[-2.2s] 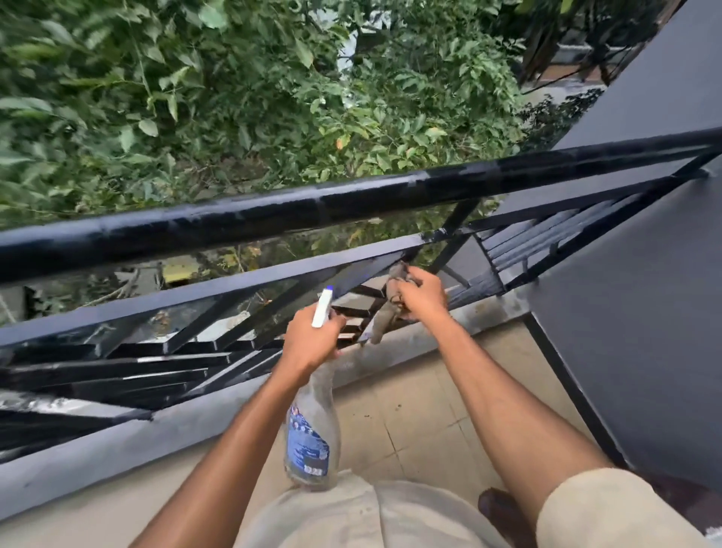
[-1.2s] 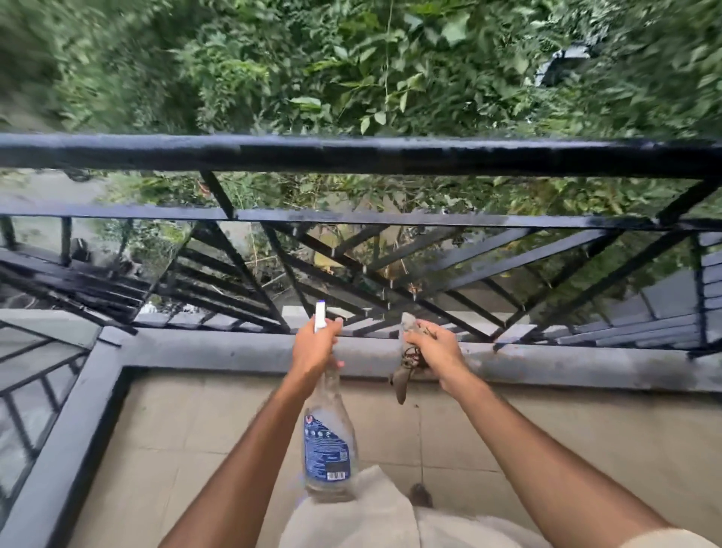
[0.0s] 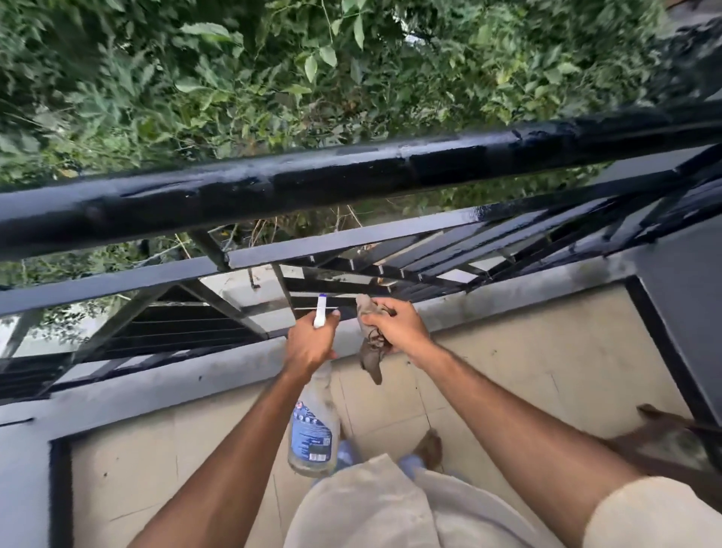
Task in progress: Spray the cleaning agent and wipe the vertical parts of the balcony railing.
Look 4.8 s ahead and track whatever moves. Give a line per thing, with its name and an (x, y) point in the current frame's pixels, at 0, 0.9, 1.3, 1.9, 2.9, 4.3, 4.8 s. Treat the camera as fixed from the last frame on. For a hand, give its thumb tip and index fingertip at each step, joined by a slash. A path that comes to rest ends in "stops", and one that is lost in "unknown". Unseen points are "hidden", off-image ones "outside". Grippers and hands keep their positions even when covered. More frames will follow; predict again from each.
clear spray bottle with blue label: (315, 409) (354, 384) (368, 370) (370, 367) (254, 397) (333, 355) (348, 349)
gray-brown cleaning rag: (371, 337) (400, 357) (416, 346) (423, 341) (341, 308) (377, 311) (392, 304)
left hand: (334, 311)/(333, 326) (373, 317)/(374, 320) (396, 308)/(392, 314) (400, 313)/(395, 318) (287, 322)/(279, 328) (365, 316)/(365, 314) (374, 313)/(375, 312)
right hand: (356, 316)/(362, 300) (396, 335)/(398, 328) (411, 326)/(411, 321) (419, 323)/(420, 321) (333, 296)/(327, 283) (381, 303)/(380, 299) (395, 290)/(404, 290)

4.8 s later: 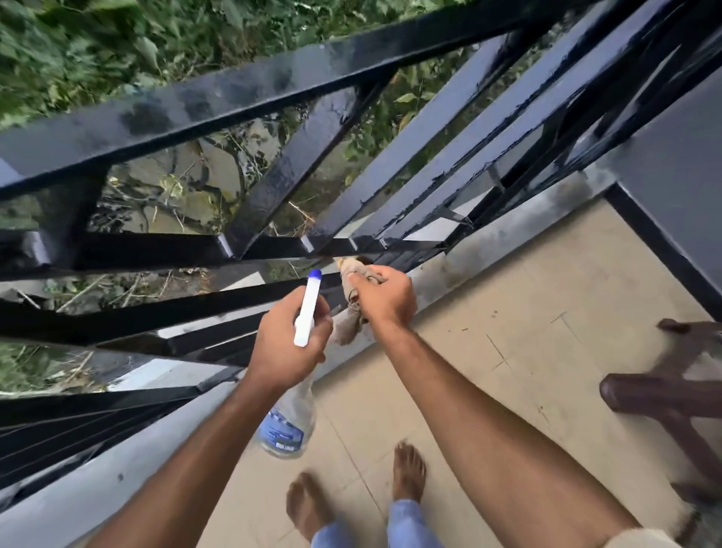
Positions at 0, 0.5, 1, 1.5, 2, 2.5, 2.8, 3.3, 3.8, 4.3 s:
clear spray bottle with blue label: (293, 398) (276, 408) (271, 410) (246, 427) (214, 452) (200, 516) (199, 547) (210, 546) (241, 520) (273, 496)
gray-brown cleaning rag: (353, 296) (344, 307) (345, 299) (343, 300) (345, 297) (309, 353) (264, 376) (266, 382) (272, 371) (302, 367)
left hand: (323, 320)/(323, 319) (314, 328)/(312, 329) (305, 324)/(305, 323) (288, 333)/(288, 331) (253, 350)/(253, 350) (215, 394)/(212, 400) (194, 397)/(198, 422) (209, 392)/(214, 415) (242, 376)/(244, 395) (271, 366)/(270, 381)
right hand: (351, 272)/(365, 269) (336, 285)/(353, 282) (346, 277)/(360, 274) (343, 278)/(356, 275) (344, 276)/(357, 276) (303, 337)/(319, 328) (253, 361)/(269, 342) (253, 363)/(269, 347) (260, 354)/(275, 340) (293, 350)/(306, 344)

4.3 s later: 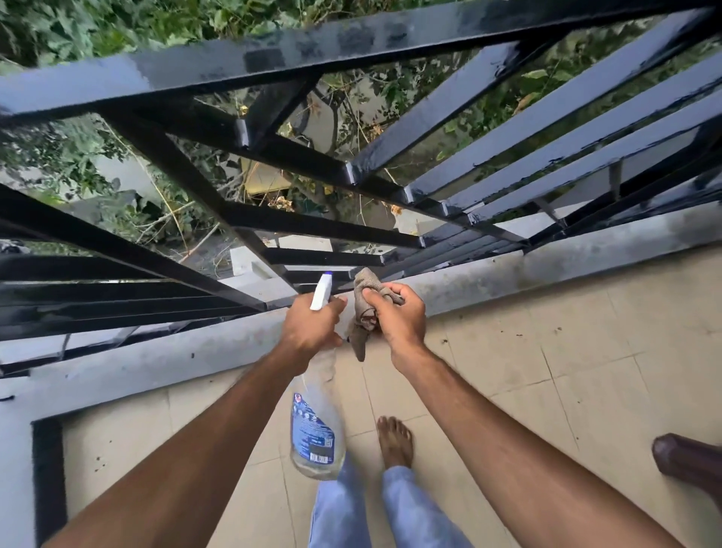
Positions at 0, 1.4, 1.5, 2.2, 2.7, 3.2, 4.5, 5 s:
clear spray bottle with blue label: (317, 401) (349, 366) (341, 364) (240, 394) (181, 428) (201, 426) (267, 367) (263, 371)
gray-brown cleaning rag: (365, 308) (401, 274) (404, 271) (314, 276) (250, 273) (253, 269) (389, 271) (381, 281)
left hand: (340, 299)/(336, 311) (393, 286)/(389, 296) (389, 281)/(380, 291) (283, 300)/(274, 314) (206, 302)/(195, 321) (221, 309)/(214, 320) (307, 295)/(310, 294) (302, 296)/(305, 296)
right hand: (364, 290)/(374, 290) (403, 259)/(415, 256) (407, 257)/(420, 254) (314, 267)/(320, 248) (244, 251)/(266, 235) (261, 254)/(280, 231) (389, 258)/(397, 257) (381, 271)/(383, 264)

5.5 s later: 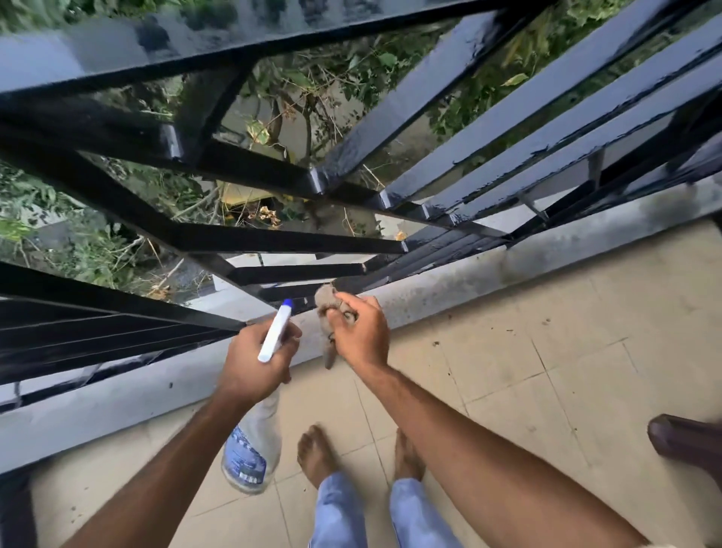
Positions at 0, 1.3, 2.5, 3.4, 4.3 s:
clear spray bottle with blue label: (256, 427) (291, 412) (247, 422) (250, 408) (254, 411)
gray-brown cleaning rag: (329, 316) (337, 318) (276, 311) (310, 312) (317, 309)
left hand: (291, 340)/(294, 344) (317, 325)/(311, 335) (260, 322)/(256, 341) (278, 327)/(269, 341) (282, 336)/(270, 350)
right hand: (331, 311)/(334, 292) (339, 306)/(343, 293) (268, 299)/(271, 290) (312, 298)/(321, 288) (325, 290)/(330, 286)

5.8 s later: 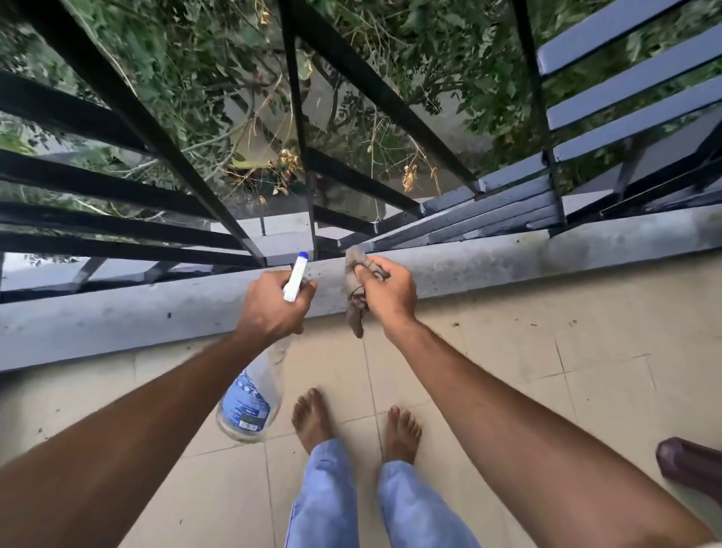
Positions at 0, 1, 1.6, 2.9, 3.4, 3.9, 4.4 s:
clear spray bottle with blue label: (256, 375) (297, 350) (264, 344) (244, 359) (273, 355) (265, 338) (261, 355)
gray-brown cleaning rag: (358, 287) (370, 291) (347, 255) (309, 261) (335, 263) (334, 257) (333, 297)
left hand: (312, 280)/(300, 302) (354, 281)/(344, 293) (313, 277)/(307, 285) (287, 281)/(289, 286) (317, 289)/(315, 296) (311, 275)/(308, 283) (319, 286)/(306, 301)
right hand: (360, 269)/(362, 265) (377, 273)/(381, 270) (348, 245)/(357, 238) (312, 239)/(321, 234) (343, 249)/(345, 251) (343, 250)/(343, 248) (337, 281)/(339, 282)

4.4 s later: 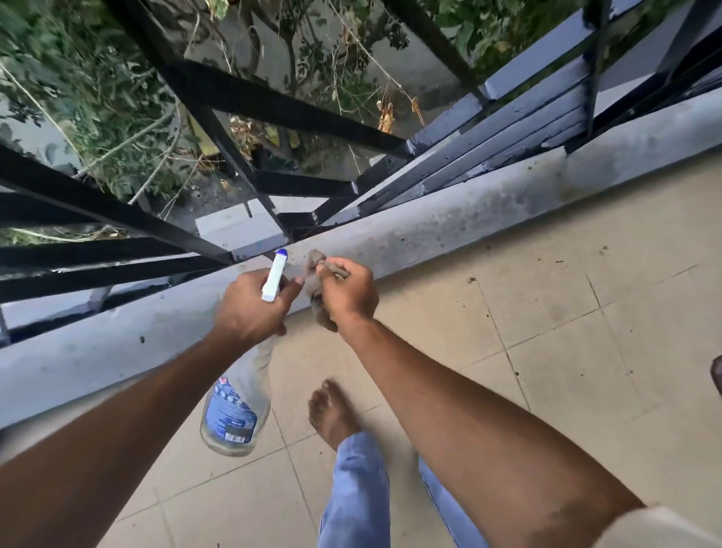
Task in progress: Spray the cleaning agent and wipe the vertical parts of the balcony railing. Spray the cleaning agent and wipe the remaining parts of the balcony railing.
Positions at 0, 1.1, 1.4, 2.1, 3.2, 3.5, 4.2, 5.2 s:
clear spray bottle with blue label: (240, 382) (237, 369) (245, 366) (283, 365) (351, 321) (385, 301) (465, 241) (311, 299)
gray-brown cleaning rag: (320, 285) (292, 258) (289, 254) (364, 277) (430, 240) (471, 222) (582, 124) (557, 97)
left hand: (297, 277)/(285, 300) (280, 273)/(276, 292) (281, 273)/(279, 292) (325, 273)/(316, 289) (409, 231)/(396, 248) (461, 211)/(445, 230) (563, 142)/(542, 157) (387, 229)/(373, 237)
right hand: (321, 264)/(325, 264) (299, 239)/(301, 238) (303, 243)/(301, 238) (365, 257)/(368, 258) (413, 230)/(429, 227) (450, 218)/(463, 205) (573, 131)/(594, 104) (544, 94)/(561, 76)

